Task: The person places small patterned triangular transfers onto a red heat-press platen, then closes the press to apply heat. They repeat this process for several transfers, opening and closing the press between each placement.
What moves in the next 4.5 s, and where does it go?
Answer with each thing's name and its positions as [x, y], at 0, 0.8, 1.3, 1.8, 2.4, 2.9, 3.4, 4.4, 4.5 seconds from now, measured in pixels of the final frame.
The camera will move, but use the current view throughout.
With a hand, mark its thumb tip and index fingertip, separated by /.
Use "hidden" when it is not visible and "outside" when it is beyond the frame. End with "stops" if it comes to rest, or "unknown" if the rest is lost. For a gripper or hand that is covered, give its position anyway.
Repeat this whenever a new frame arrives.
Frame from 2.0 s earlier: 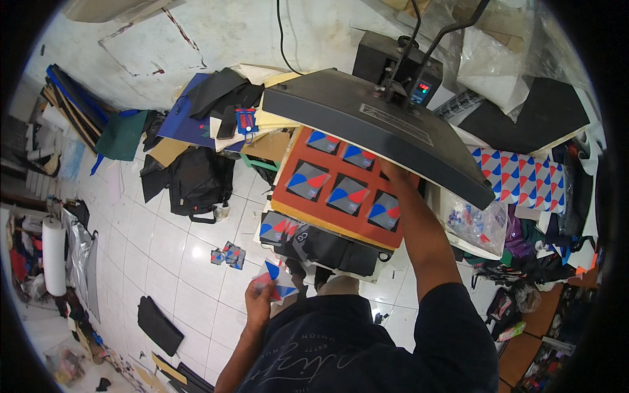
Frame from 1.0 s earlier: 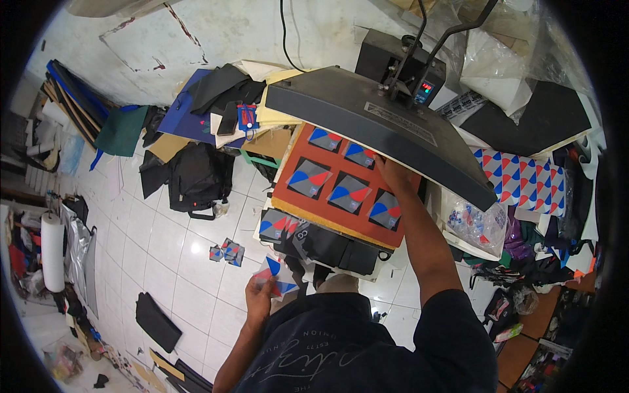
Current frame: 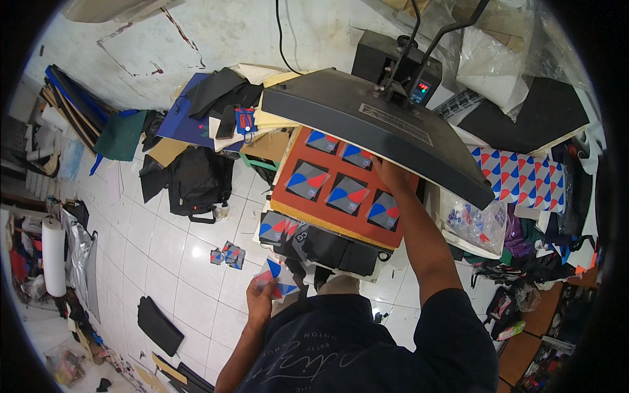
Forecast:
red and blue transfer film: [276, 274] [275, 274] [300, 248] [313, 249] [327, 234] [323, 248] [325, 264] [388, 170] [388, 171]
red and blue transfer film: [275, 288] [274, 287] [293, 264] [307, 266] [301, 267] [298, 263] [300, 258] [272, 277] [272, 278]
left hand: [274, 280]/[273, 276] [273, 279]/[272, 275] [297, 257]/[295, 248] [307, 258]/[308, 250] [297, 258]/[297, 253] [295, 255]/[298, 248] [307, 259]/[306, 254] [267, 271]/[264, 266] [266, 272]/[264, 266]
right hand: [374, 154]/[381, 145] [375, 152]/[384, 145] [314, 262]/[318, 246] [326, 257]/[330, 249] [344, 242]/[347, 240] [338, 248]/[337, 245] [337, 255]/[341, 243] [408, 159]/[414, 152] [408, 159]/[414, 151]

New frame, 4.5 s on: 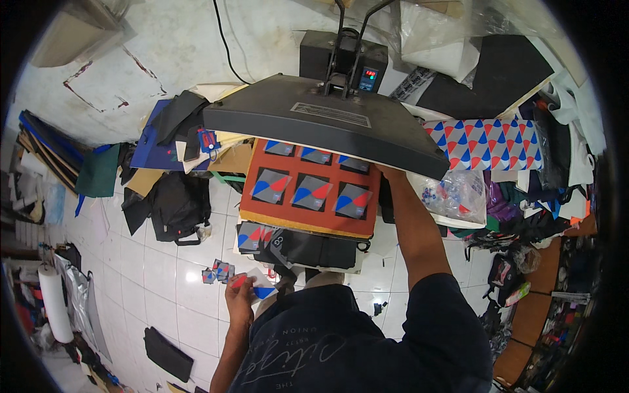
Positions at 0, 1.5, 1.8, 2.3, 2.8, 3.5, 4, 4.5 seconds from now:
right hand: [372, 147]/[377, 138] [374, 149]/[380, 139] [374, 151]/[381, 140] [373, 153]/[381, 135] [373, 153]/[380, 136] [374, 149]/[380, 139] [372, 157]/[376, 147] [370, 164]/[375, 152]

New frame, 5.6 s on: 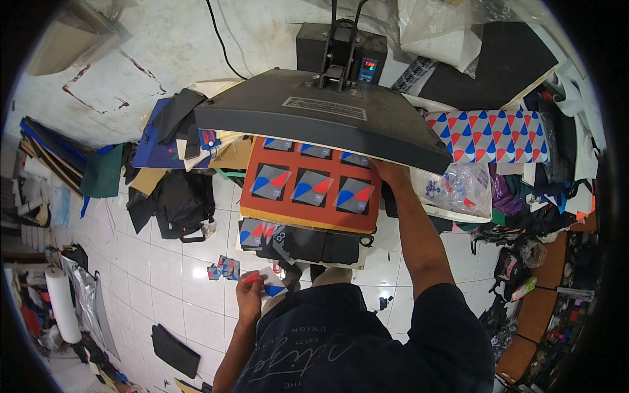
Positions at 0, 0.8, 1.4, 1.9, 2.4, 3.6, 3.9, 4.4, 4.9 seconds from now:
heat press lid with handle: [323, 113] [323, 113] [323, 113] [323, 113] [334, 106] [300, 158] [310, 157] [324, 162] [324, 162]
red and blue transfer film: [266, 282] [266, 283] [265, 284] [265, 281] [275, 268] [227, 281] [225, 274] [279, 232] [470, 201]
left hand: [260, 277]/[258, 273] [260, 278]/[257, 274] [258, 279]/[255, 274] [259, 275]/[257, 270] [269, 263]/[268, 259] [221, 274]/[222, 272] [221, 267]/[221, 266] [273, 231]/[268, 219] [338, 285]/[332, 272]
right hand: [369, 155]/[377, 142] [367, 154]/[376, 143] [368, 153]/[377, 143] [361, 217]/[366, 209] unknown

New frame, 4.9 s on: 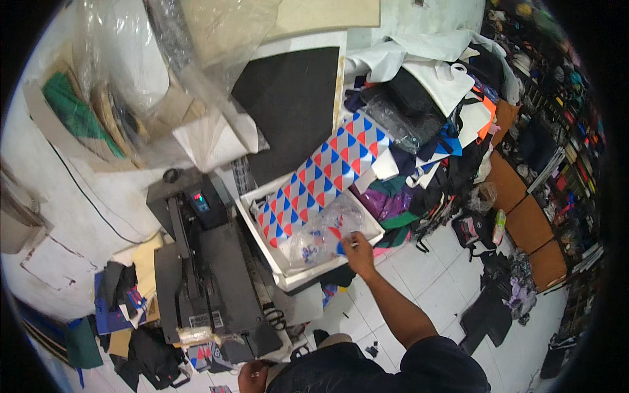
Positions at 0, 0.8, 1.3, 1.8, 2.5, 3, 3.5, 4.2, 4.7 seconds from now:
left hand: [265, 369]/[258, 361] [252, 354]/[246, 349] [249, 355]/[248, 350] [242, 355]/[241, 351] [227, 380]/[227, 378] [222, 388]/[224, 388] [226, 389]/[227, 389] stops
right hand: [343, 242]/[348, 240] [349, 271]/[353, 264] outside outside/[278, 392] outside outside outside outside outside/[296, 391]

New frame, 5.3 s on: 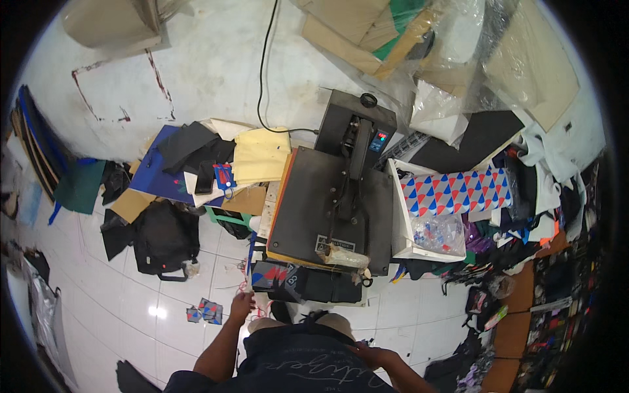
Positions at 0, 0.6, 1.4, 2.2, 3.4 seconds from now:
heat press lid with handle: [332, 210] [326, 208] [320, 210] [318, 207] [366, 173]
left hand: [252, 293]/[254, 298] [259, 244]/[271, 246] [267, 251]/[276, 248] [264, 252]/[272, 251] [291, 235]/[277, 225]
right hand: [356, 370]/[343, 347] [329, 272]/[337, 245] [345, 275]/[343, 270] [358, 273]/[356, 264] [444, 45]/[452, 20]

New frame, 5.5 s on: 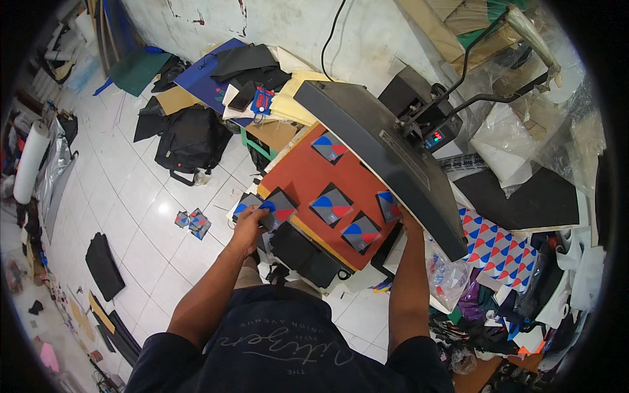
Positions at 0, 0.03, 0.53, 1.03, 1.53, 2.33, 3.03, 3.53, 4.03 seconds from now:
black fabric square with red-blue print: [277, 208] [277, 209] [282, 215] [288, 224] [286, 226] [280, 238] [274, 247] [208, 249] [172, 233]
black fabric square with red-blue print: [331, 204] [331, 204] [331, 204] [331, 204] [331, 204] [283, 236] [273, 247] [207, 249] [172, 233]
black fabric square with red-blue print: [361, 232] [361, 232] [361, 232] [361, 232] [361, 232] [361, 232] [365, 235] [354, 231] [208, 239]
black fabric square with red-blue print: [389, 206] [389, 207] [390, 211] [288, 227] [285, 228] [281, 237] [273, 247] [207, 249] [172, 233]
left hand: [265, 209]/[267, 208] [265, 209]/[267, 208] [275, 215]/[277, 212] [270, 209]/[286, 209] [267, 214]/[279, 211] [260, 220]/[282, 220] [261, 240]/[265, 234] [198, 247]/[201, 241] [164, 246]/[166, 252]
right hand: [400, 201]/[409, 195] [400, 201]/[410, 196] [401, 216]/[404, 214] [333, 210]/[349, 200] [339, 210]/[353, 202] [299, 241]/[308, 228] [373, 235]/[384, 224] [367, 233]/[370, 223] [225, 243]/[233, 237]

